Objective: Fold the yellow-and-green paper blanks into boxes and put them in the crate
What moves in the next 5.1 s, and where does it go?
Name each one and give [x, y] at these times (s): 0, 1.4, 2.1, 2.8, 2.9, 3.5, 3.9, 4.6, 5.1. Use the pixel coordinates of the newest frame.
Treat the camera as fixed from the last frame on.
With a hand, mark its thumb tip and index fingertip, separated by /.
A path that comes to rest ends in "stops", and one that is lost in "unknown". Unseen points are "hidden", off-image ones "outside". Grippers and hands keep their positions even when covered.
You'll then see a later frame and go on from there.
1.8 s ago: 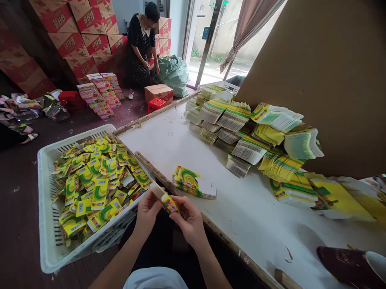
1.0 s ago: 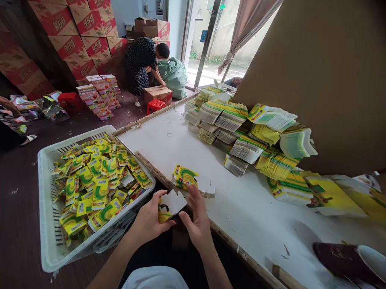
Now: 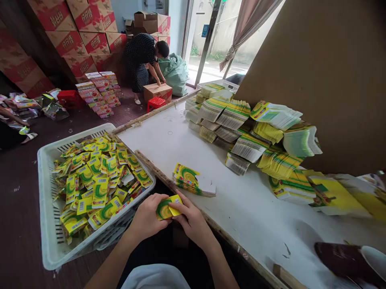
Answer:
yellow-and-green paper box blank: [192, 178] [190, 176] [158, 197] [173, 205] [173, 204] [172, 208] [172, 206] [174, 207] [175, 211]
left hand: [168, 218]/[170, 200] [163, 201]/[160, 187] [152, 196]/[160, 192] [176, 222]/[173, 195] [176, 221]/[172, 195] [174, 222]/[175, 199] [171, 215]/[171, 198] [175, 220]/[173, 195] [175, 225]/[173, 194]
right hand: [176, 214]/[170, 203] [195, 183]/[197, 177] [160, 218]/[163, 200] [178, 211]/[179, 198] [180, 207]/[192, 186] [169, 219]/[172, 191] [177, 212]/[172, 196] [180, 217]/[173, 209] [181, 220]/[176, 216]

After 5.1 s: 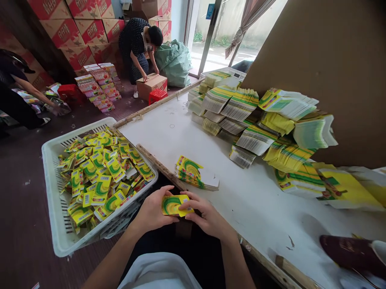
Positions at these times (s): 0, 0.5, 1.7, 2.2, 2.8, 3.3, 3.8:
yellow-and-green paper box blank: [195, 170] [195, 170] [196, 170] [166, 187] [168, 199] [171, 193] [176, 190]
left hand: [176, 218]/[174, 188] [179, 220]/[177, 192] [140, 178]/[127, 165] [158, 182]/[173, 178] [166, 207]/[178, 187] [156, 189]/[177, 183] [165, 190]/[171, 180]
right hand: [183, 213]/[177, 210] [185, 213]/[181, 207] [196, 175]/[202, 170] [170, 196]/[181, 190] [174, 198]/[183, 188] [170, 207]/[183, 182] [179, 202]/[181, 192]

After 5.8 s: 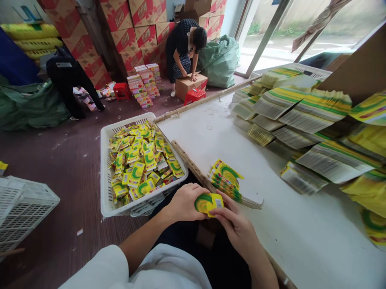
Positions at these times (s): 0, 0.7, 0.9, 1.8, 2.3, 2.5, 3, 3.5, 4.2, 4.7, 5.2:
yellow-and-green paper box blank: [233, 177] [233, 177] [233, 177] [228, 173] [230, 176] [224, 179] [193, 190] [219, 201] [214, 211] [211, 200] [208, 201]
left hand: [210, 218]/[210, 196] [209, 217]/[207, 195] [204, 215]/[205, 195] [183, 177]/[179, 166] [200, 197]/[200, 190] [212, 207]/[210, 187] [194, 182]/[198, 182] [189, 191]/[196, 169] [214, 227]/[217, 202] [211, 214]/[208, 192] [211, 215]/[209, 193]
right hand: [216, 212]/[208, 211] [210, 208]/[206, 197] [205, 205]/[202, 199] [231, 184]/[231, 183] [231, 183]/[238, 181] [219, 191]/[233, 185] [193, 208]/[200, 195] [228, 211]/[219, 203] [217, 205]/[214, 186] [215, 208]/[211, 195] [210, 208]/[210, 196]

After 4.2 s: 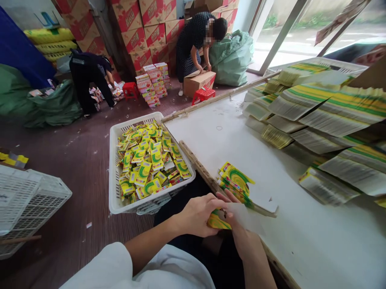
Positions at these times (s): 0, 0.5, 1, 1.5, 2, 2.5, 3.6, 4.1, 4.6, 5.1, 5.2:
yellow-and-green paper box blank: [224, 217] [221, 205] [217, 205] hidden hidden hidden hidden hidden hidden hidden hidden
yellow-and-green paper box blank: [243, 181] [243, 181] [243, 181] [241, 178] [243, 181] [198, 190] [221, 198] [234, 211] [235, 220] [230, 220] [225, 213]
left hand: [223, 233]/[227, 207] [220, 219]/[217, 196] [220, 221]/[219, 197] [187, 176]/[174, 158] [210, 200]/[205, 181] [199, 182]/[205, 183] [206, 197]/[195, 170] [225, 229]/[223, 201] [230, 239]/[234, 201] [218, 231]/[229, 207] [219, 232]/[226, 201]
right hand: [227, 211]/[224, 190] [225, 214]/[221, 199] [220, 214]/[220, 201] [247, 192]/[247, 185] [242, 192]/[253, 185] [203, 213]/[211, 193] [230, 209]/[224, 202] [242, 212]/[243, 191] unknown

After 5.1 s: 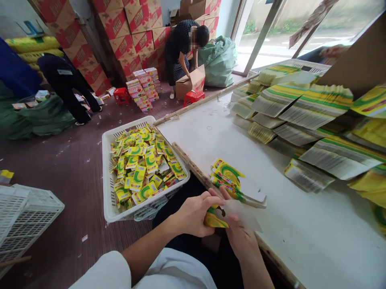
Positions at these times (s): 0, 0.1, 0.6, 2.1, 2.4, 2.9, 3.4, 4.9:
yellow-and-green paper box blank: [223, 216] [217, 210] [211, 202] hidden hidden hidden hidden hidden
yellow-and-green paper box blank: [234, 175] [234, 175] [234, 175] [232, 173] [229, 172] [188, 185] [214, 194] [207, 204]
left hand: [214, 228]/[222, 203] [215, 229]/[219, 198] [212, 216]/[210, 195] [184, 181]/[177, 166] [202, 198]/[201, 184] [193, 181]/[195, 183] [199, 193]/[195, 173] [207, 216]/[206, 195]
right hand: [230, 213]/[219, 188] [218, 217]/[220, 189] [217, 210]/[213, 195] [238, 187]/[237, 178] [237, 187]/[238, 176] [189, 213]/[198, 193] [225, 205]/[216, 197] [208, 212]/[202, 197]

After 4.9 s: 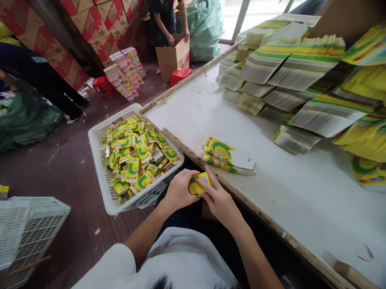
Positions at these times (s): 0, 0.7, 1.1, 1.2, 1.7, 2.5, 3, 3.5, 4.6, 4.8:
yellow-and-green paper box blank: [226, 152] [223, 148] [221, 149] [220, 148] [222, 149] [189, 173] [212, 178] [212, 194] [203, 184] [191, 175]
left hand: [202, 194]/[199, 175] [173, 166]/[158, 150] [197, 182]/[194, 166] [199, 184]/[197, 169] [204, 188]/[202, 174] [189, 172]/[194, 168] [207, 193]/[195, 159] [216, 208]/[212, 178] [205, 197]/[203, 178] [189, 182]/[184, 166]
right hand: [202, 191]/[195, 178] [230, 160]/[231, 150] [229, 160]/[227, 151] [229, 160]/[227, 150] [229, 160]/[231, 148] [191, 190]/[194, 178] [221, 186]/[209, 181] [211, 187]/[205, 171] [204, 192]/[199, 184] [204, 182]/[208, 161]

